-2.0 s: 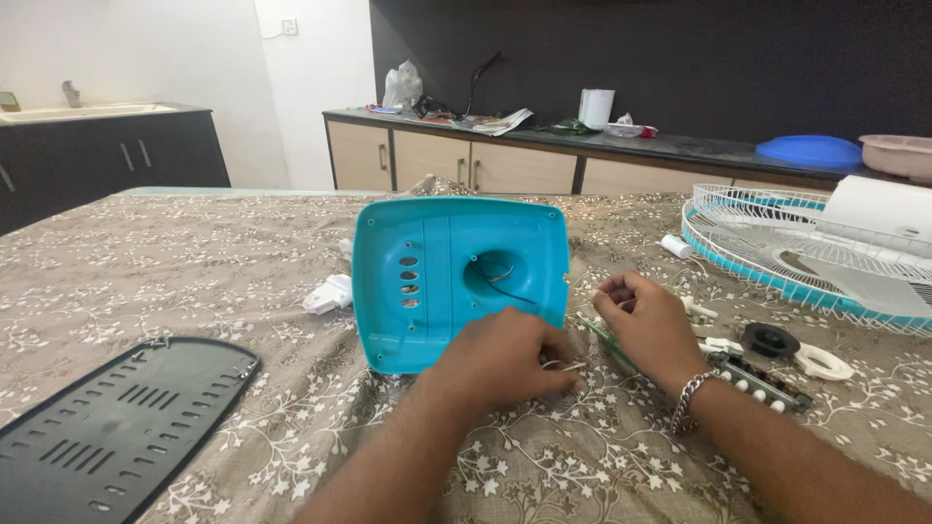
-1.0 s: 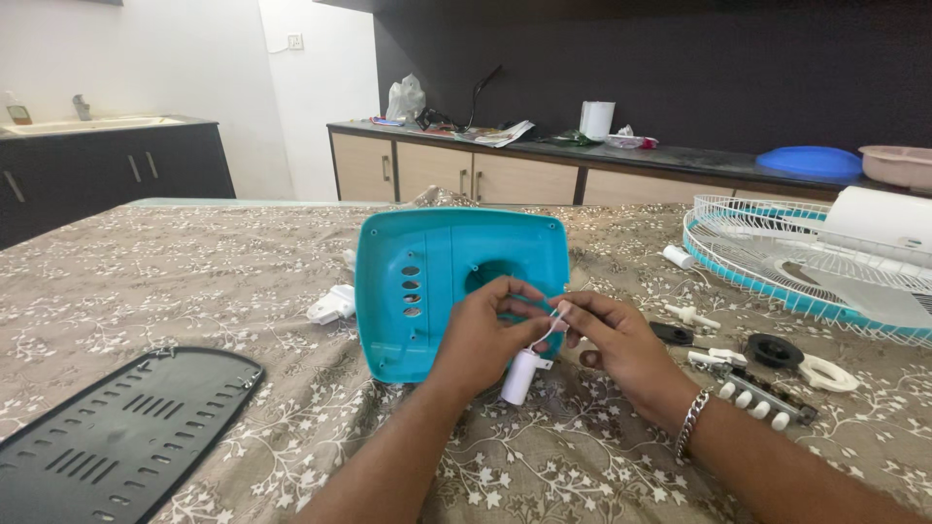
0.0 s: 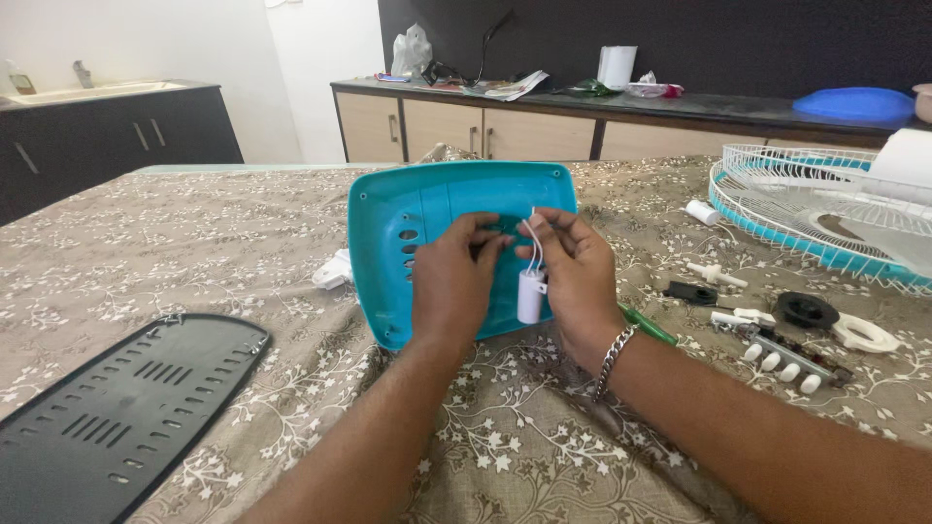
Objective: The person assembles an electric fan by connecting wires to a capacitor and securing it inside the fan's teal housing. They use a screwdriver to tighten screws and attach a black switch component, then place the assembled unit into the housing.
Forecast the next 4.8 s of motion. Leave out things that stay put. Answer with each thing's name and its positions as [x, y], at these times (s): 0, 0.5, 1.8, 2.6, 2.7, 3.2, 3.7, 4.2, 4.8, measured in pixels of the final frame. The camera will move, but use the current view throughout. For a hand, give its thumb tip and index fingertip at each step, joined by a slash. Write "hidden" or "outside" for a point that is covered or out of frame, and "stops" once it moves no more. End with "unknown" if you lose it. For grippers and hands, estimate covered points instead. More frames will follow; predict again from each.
white cylindrical capacitor with leads: [530, 297] [521, 317] [510, 326] [508, 328] [507, 325] [510, 324] [511, 321] [504, 321] [512, 323]
left hand: [501, 237]/[492, 217] [497, 245]/[474, 215] [485, 249]/[492, 243] [493, 253]/[477, 224] [492, 255]/[473, 223] [500, 257]/[474, 213] [490, 251]/[465, 220] [495, 252]/[465, 217] [491, 242]/[461, 205]
right hand: [535, 220]/[529, 217] [520, 244]/[510, 243] [510, 247]/[502, 262] [507, 250]/[499, 268] [509, 247]/[500, 263] [513, 244]/[509, 252] [509, 241]/[499, 245] [510, 247]/[504, 241] [512, 249]/[501, 243]

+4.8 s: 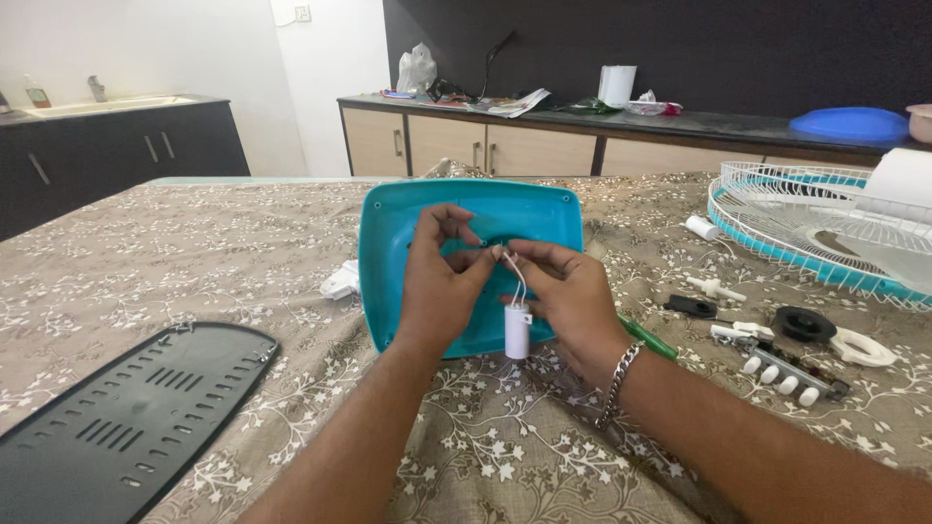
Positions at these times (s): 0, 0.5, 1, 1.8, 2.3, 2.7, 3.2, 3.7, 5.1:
white cylindrical capacitor with leads: [517, 332] [519, 339] [518, 336] [495, 337] [504, 345] [497, 349] [508, 354] [485, 349] [529, 341]
left hand: [496, 252]/[467, 217] [518, 262]/[508, 221] [511, 254]/[504, 245] [494, 266]/[492, 253] [499, 268]/[501, 261] [495, 268]/[501, 248] [496, 270]/[504, 257] [489, 266]/[493, 257] [486, 267]/[483, 248]
right hand: [517, 259]/[505, 253] [525, 265]/[515, 258] [526, 267]/[515, 251] [524, 260]/[513, 263] [517, 263]/[500, 268] [513, 267]/[496, 271] [513, 273]/[498, 276] [509, 269]/[492, 273] [519, 263]/[509, 259]

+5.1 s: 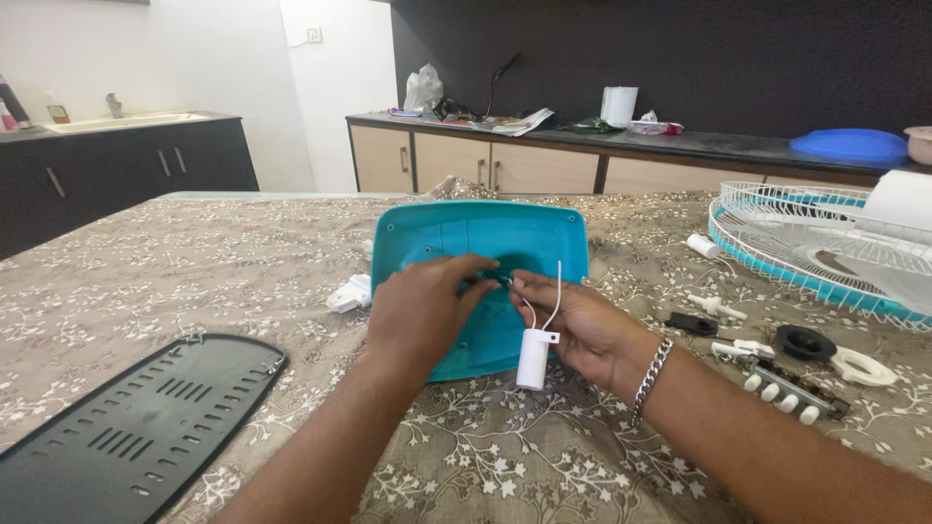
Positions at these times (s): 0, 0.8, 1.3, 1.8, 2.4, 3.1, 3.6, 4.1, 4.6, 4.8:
left hand: [491, 286]/[489, 268] [500, 286]/[493, 292] [496, 292]/[498, 283] [490, 294]/[486, 281] [490, 293]/[491, 291] [496, 298]/[496, 276] [484, 292]/[490, 287] [496, 293]/[490, 298] [490, 295]/[492, 286] [489, 290]/[495, 294]

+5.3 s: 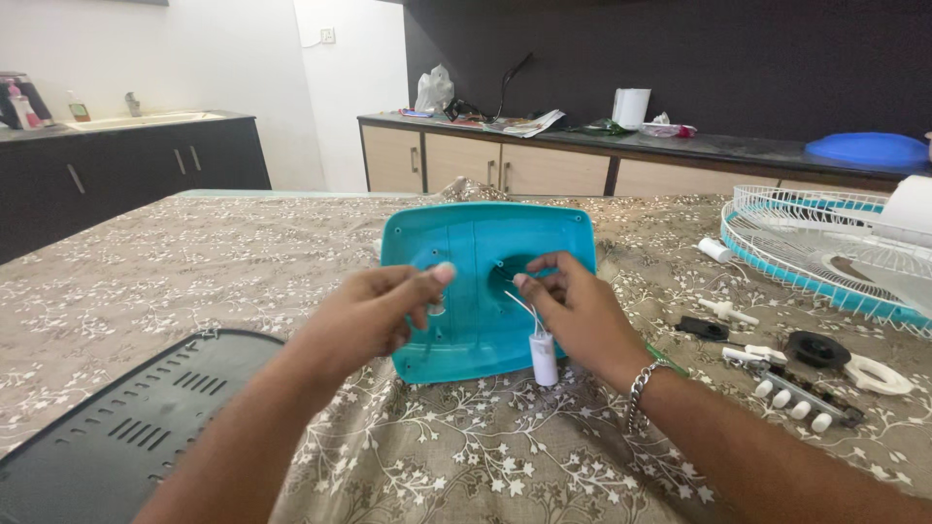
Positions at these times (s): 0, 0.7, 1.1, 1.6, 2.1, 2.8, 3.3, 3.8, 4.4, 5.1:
white cylindrical capacitor with leads: [543, 360] [523, 359] [545, 313] [534, 316] [511, 295] [503, 296] [496, 284] [505, 287] [506, 287] [503, 274]
left hand: [441, 279]/[427, 317] [407, 325]/[380, 284] [481, 294]/[462, 260] [539, 334]/[528, 301] [515, 307]/[498, 293] [508, 306]/[506, 250] [507, 291]/[498, 268] [513, 275]/[490, 278] [506, 278]/[491, 259] [505, 265]/[498, 254]
right hand: [523, 285]/[535, 276] [506, 392]/[538, 344] [538, 302]/[537, 301] [556, 312]/[548, 321] [540, 318]/[530, 268] [535, 316]/[529, 289] [518, 291]/[512, 259] [511, 319]/[531, 284] [524, 316]/[524, 282] [639, 274]/[649, 276]

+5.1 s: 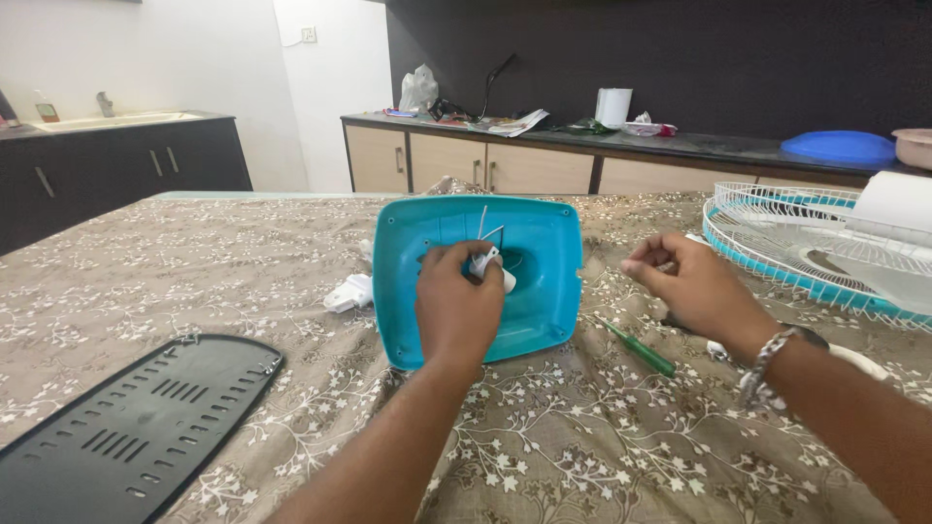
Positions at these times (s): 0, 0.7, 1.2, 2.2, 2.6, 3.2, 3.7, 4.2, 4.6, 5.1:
small white plastic part with pin: [752, 346] [752, 345] hidden hidden [768, 343] [774, 344] stops
small black plastic bracket: [687, 324] [687, 324] [687, 324] [687, 324] [687, 324] [687, 324] [687, 324] [687, 324] [685, 324] [671, 312]
left hand: [496, 262]/[489, 251] [501, 271]/[489, 249] [504, 274]/[489, 250] stops
right hand: [627, 270]/[636, 272] [724, 328]/[731, 325] [753, 337]/[759, 338] [745, 347]/[743, 343] [774, 337]/[768, 333] [776, 337]/[767, 336] [748, 363]/[746, 351] [755, 330]/[734, 337] [744, 335]/[721, 337] [712, 361]/[697, 351]

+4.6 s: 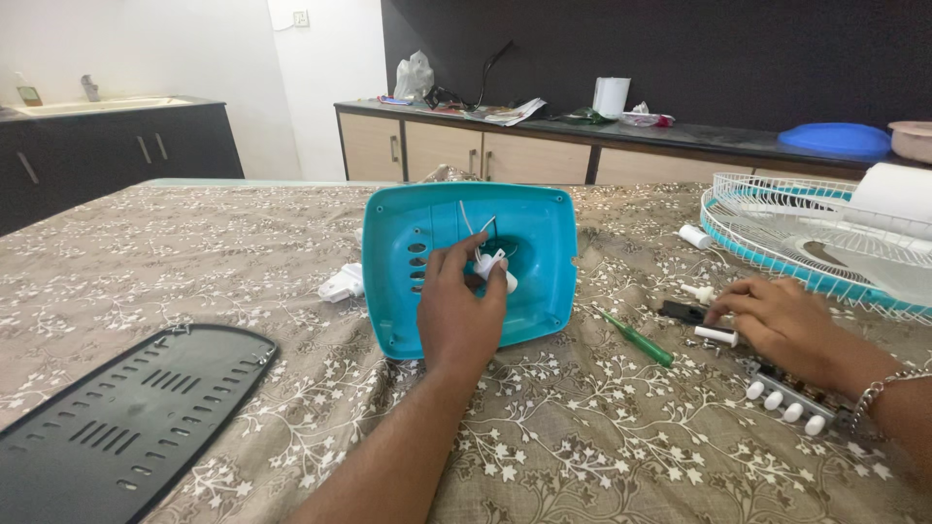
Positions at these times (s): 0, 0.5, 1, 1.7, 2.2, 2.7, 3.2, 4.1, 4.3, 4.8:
white cylindrical capacitor with leads: [495, 272] [496, 272] [492, 269] [474, 253] [472, 238] [490, 266] [489, 264] [502, 261] stops
left hand: [503, 266]/[485, 238] [503, 265]/[485, 236] [496, 263]/[482, 235] [482, 251]/[472, 241] [478, 249]/[472, 235] [491, 258]/[484, 248] [497, 242]/[485, 238] [480, 280]/[490, 237] stops
right hand: [740, 325]/[716, 326] [708, 351]/[693, 340] [701, 336]/[700, 339] [568, 260]/[556, 258] [524, 257]/[522, 255] [508, 275]/[502, 264] [478, 290]/[498, 267] [505, 288]/[513, 258] [504, 260]/[517, 243] [519, 242]/[510, 244]

